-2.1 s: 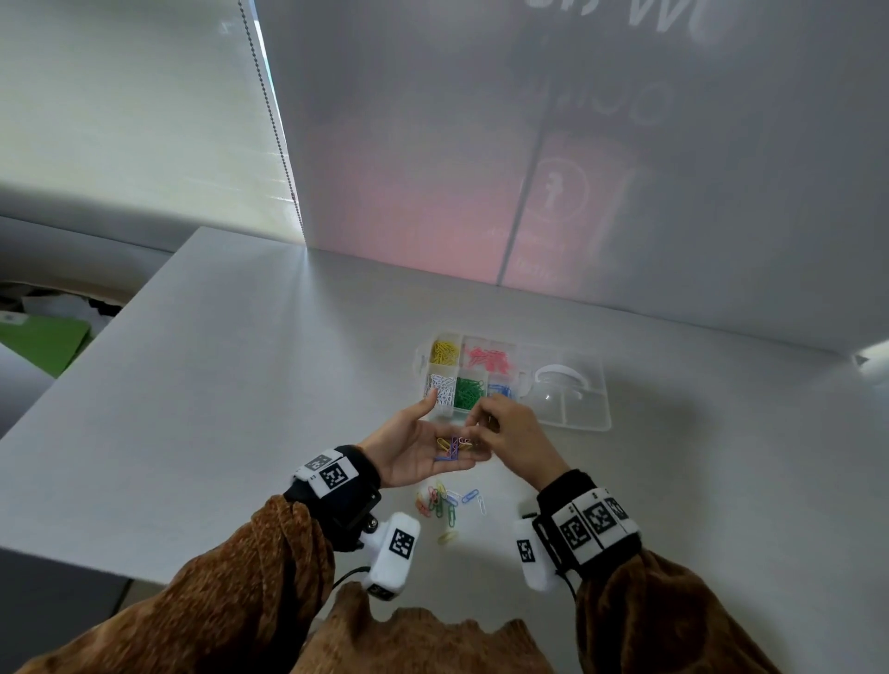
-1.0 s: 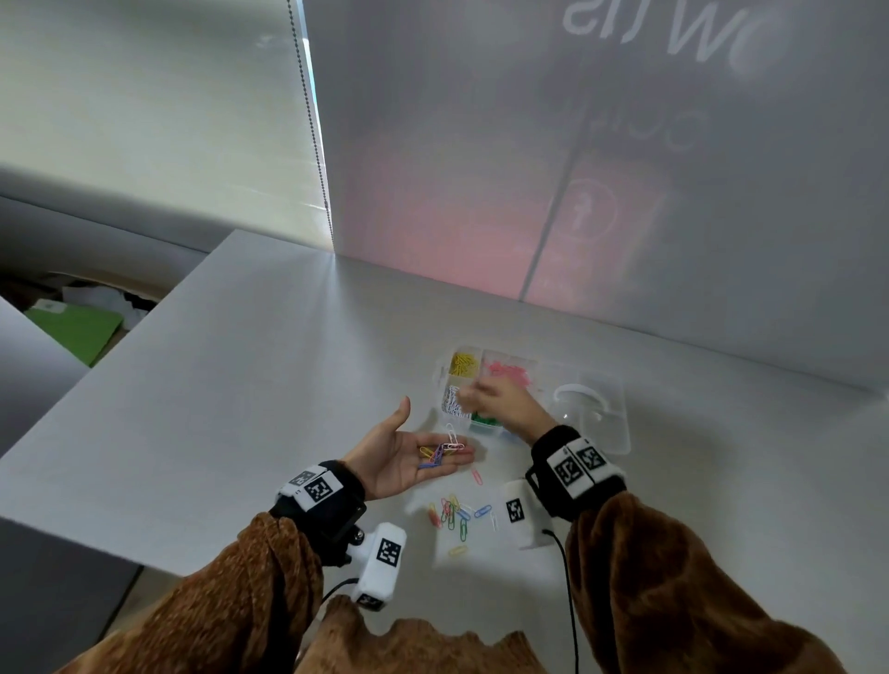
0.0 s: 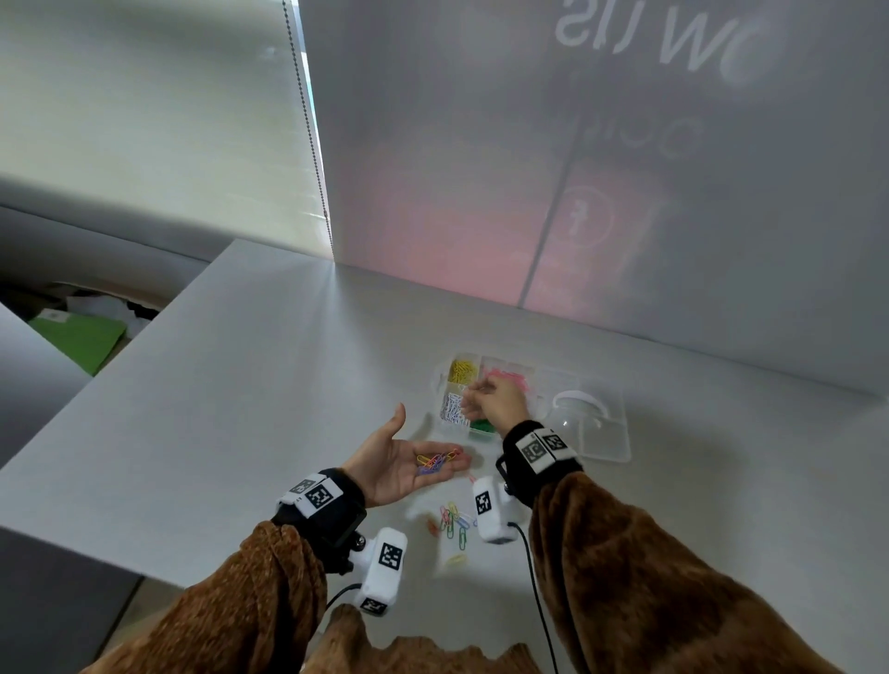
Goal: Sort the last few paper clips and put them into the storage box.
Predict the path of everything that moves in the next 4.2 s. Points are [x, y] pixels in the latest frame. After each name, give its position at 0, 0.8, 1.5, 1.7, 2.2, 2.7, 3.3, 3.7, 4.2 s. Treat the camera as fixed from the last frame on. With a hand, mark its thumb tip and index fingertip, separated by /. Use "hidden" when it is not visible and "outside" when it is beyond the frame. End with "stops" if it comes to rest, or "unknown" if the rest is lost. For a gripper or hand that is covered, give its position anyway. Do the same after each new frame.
handful of mixed-color paper clips: [435, 461] [445, 454] [449, 457] [449, 458] [448, 457] [458, 460] [451, 467] [437, 467] hidden
left hand: [406, 403]/[460, 458] [410, 392]/[469, 443] [424, 391]/[479, 443] [430, 393]/[482, 449] [436, 405]/[475, 444] [451, 467]/[481, 453] [453, 433]/[475, 442] [436, 425]/[463, 456] [505, 338]/[532, 379]
right hand: [471, 396]/[469, 392] [467, 423]/[465, 425] [459, 436]/[456, 435] [457, 448]/[462, 443] [518, 370]/[515, 363] [473, 452]/[473, 451] [450, 447]/[446, 445] [504, 409]/[507, 411] [580, 429]/[575, 445]

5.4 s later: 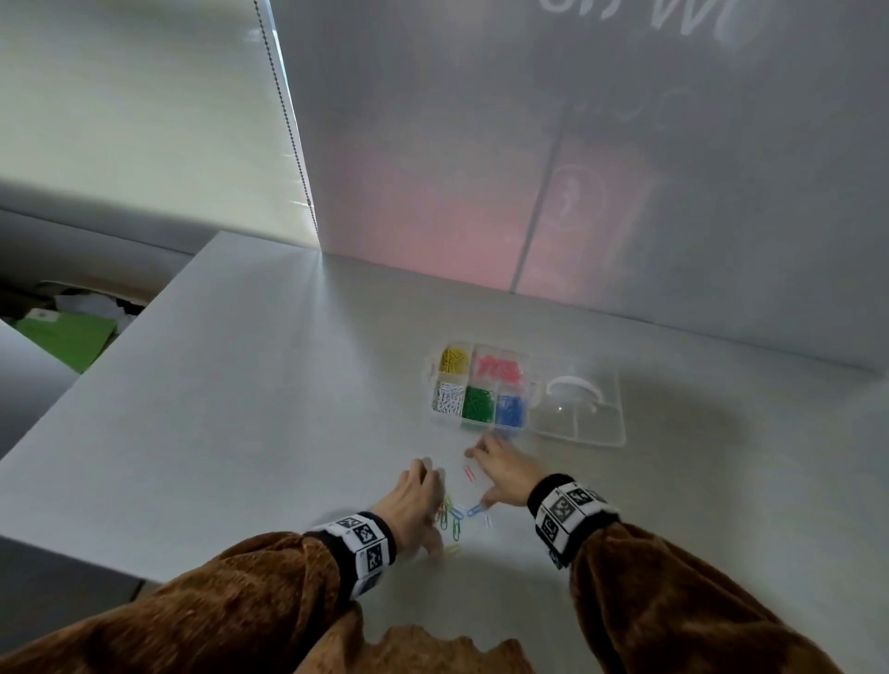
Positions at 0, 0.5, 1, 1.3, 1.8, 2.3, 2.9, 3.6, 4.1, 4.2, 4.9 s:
pile of mixed-color paper clips: [451, 514] [455, 530] [457, 501] [451, 493] [463, 459] [439, 456] [445, 455] [425, 455] [437, 457] stops
small bunch of yellow paper clips: hidden hidden hidden hidden hidden hidden [462, 447] [443, 446] [444, 450] [445, 449] [460, 428]
left hand: [438, 555]/[434, 490] [425, 535]/[442, 505] [449, 495]/[452, 481] [442, 485]/[449, 480] [426, 447]/[445, 445] [448, 429]/[475, 439] [444, 408]/[485, 443] [412, 405]/[459, 439] [430, 399]/[476, 435] stops
right hand: [477, 502]/[467, 451] [492, 545]/[488, 488] [455, 511]/[454, 488] [451, 491]/[450, 485] [458, 469]/[461, 461] [444, 437]/[434, 435] [476, 416]/[461, 413] [468, 403]/[460, 397] [472, 419]/[455, 414] [459, 423]/[447, 423] [464, 421]/[465, 424]

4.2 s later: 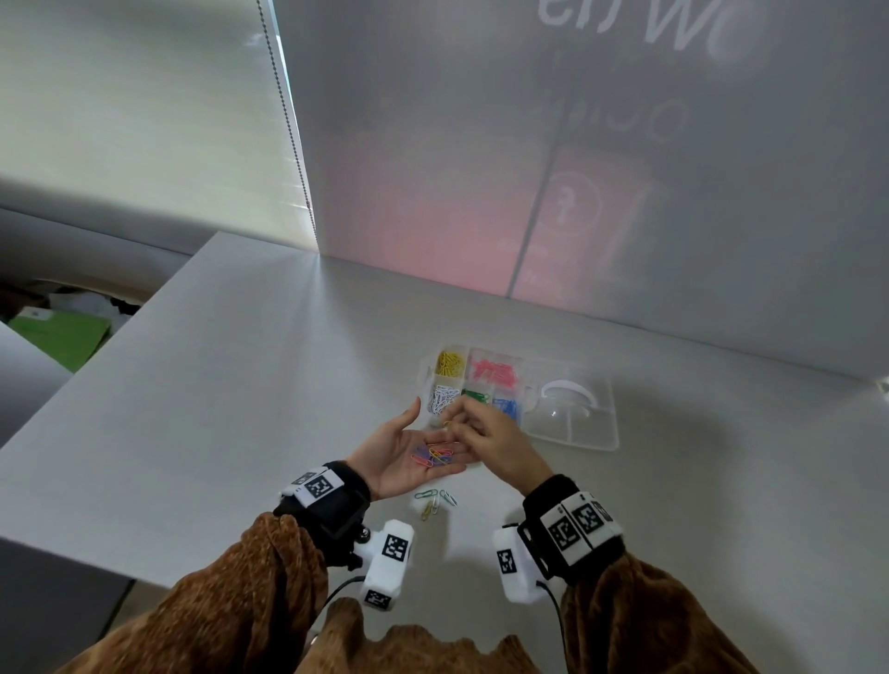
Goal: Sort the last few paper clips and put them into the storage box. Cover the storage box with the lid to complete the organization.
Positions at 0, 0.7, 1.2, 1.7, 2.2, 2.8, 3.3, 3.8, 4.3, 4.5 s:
pile of mixed-color paper clips: [433, 456] [437, 457] [405, 461] [395, 452] [409, 439] hidden hidden hidden hidden hidden
small bunch of yellow paper clips: [440, 450] [455, 429] [465, 416] hidden hidden hidden hidden hidden hidden hidden
left hand: [427, 399]/[474, 437] [429, 404]/[475, 440] [403, 426]/[439, 443] [381, 408]/[426, 431] [391, 384]/[450, 419] [393, 382]/[457, 412] [425, 409]/[425, 422] [485, 347]/[490, 350] [421, 454]/[419, 447] [418, 493]/[411, 472]
right hand: [455, 424]/[443, 423] [459, 422]/[461, 425] [469, 393]/[452, 397] [463, 347]/[453, 347] [427, 434]/[433, 430] [405, 427]/[407, 426] [520, 419]/[506, 419] [520, 497]/[501, 490] [460, 502]/[463, 473] [449, 497]/[456, 485]

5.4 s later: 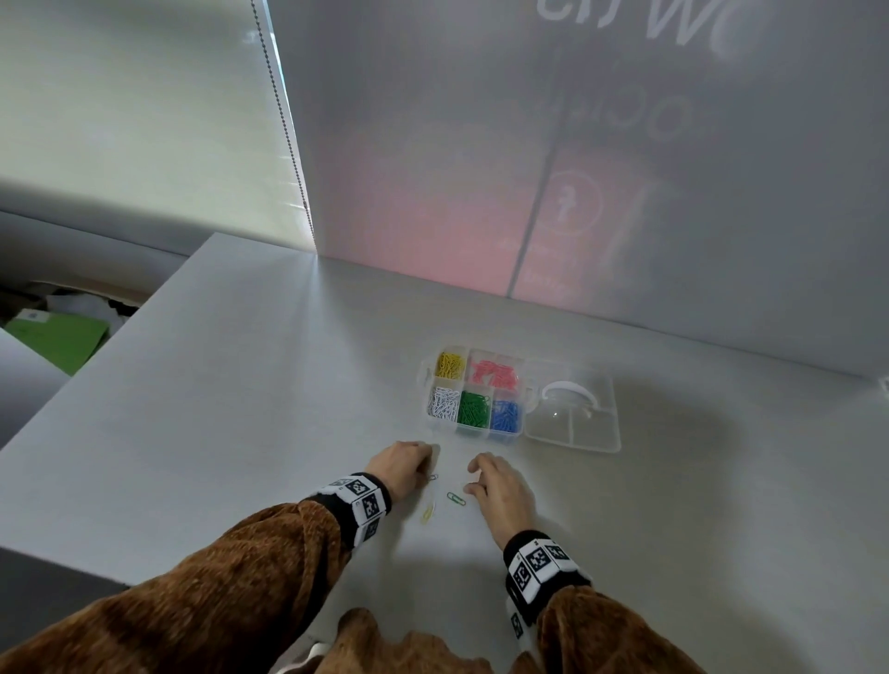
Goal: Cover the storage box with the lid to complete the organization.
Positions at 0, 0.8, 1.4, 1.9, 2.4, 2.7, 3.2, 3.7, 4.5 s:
clear compartment storage box: [476, 392] [476, 392] [476, 392] [476, 392] [476, 392] [476, 392] [475, 398] [474, 423] [471, 458]
left hand: [421, 467]/[425, 462] [454, 476]/[455, 479] [412, 425]/[418, 426] [467, 401]/[465, 394] [402, 467]/[415, 472] [421, 515]/[429, 500] [424, 506]/[432, 492] [423, 455]/[429, 449] [414, 451]/[403, 445]
right hand: [469, 483]/[473, 474] [451, 526]/[445, 521] [449, 498]/[447, 491] [444, 508]/[448, 504] [463, 415]/[462, 409] [465, 403]/[461, 403] [499, 447]/[473, 429] [492, 502]/[469, 473] [565, 440]/[561, 426]

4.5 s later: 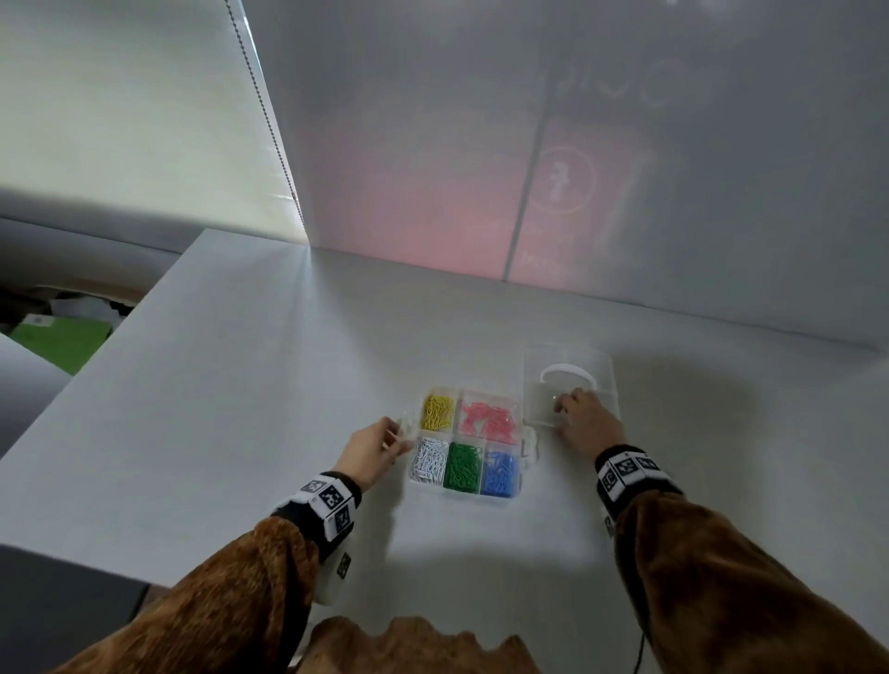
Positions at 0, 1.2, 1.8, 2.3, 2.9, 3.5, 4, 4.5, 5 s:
clear lid with white handle: [569, 388] [465, 398] [468, 437] [469, 439] [469, 442] [469, 440] [472, 447] [474, 442] [471, 440]
left hand: [411, 440]/[400, 434] [423, 403]/[417, 402] [421, 425]/[410, 425] [427, 431]/[395, 401] [428, 432]/[408, 429] [422, 428]/[405, 425] [427, 435]/[410, 437] [424, 425]/[414, 423] [413, 458]/[414, 436]
right hand: [564, 423]/[560, 409] [521, 412]/[529, 401] [516, 423]/[526, 419] [516, 429]/[542, 420] [512, 444]/[530, 454] [509, 437]/[525, 449] [473, 443]/[476, 393] [445, 463]/[472, 402] [521, 478]/[515, 461]

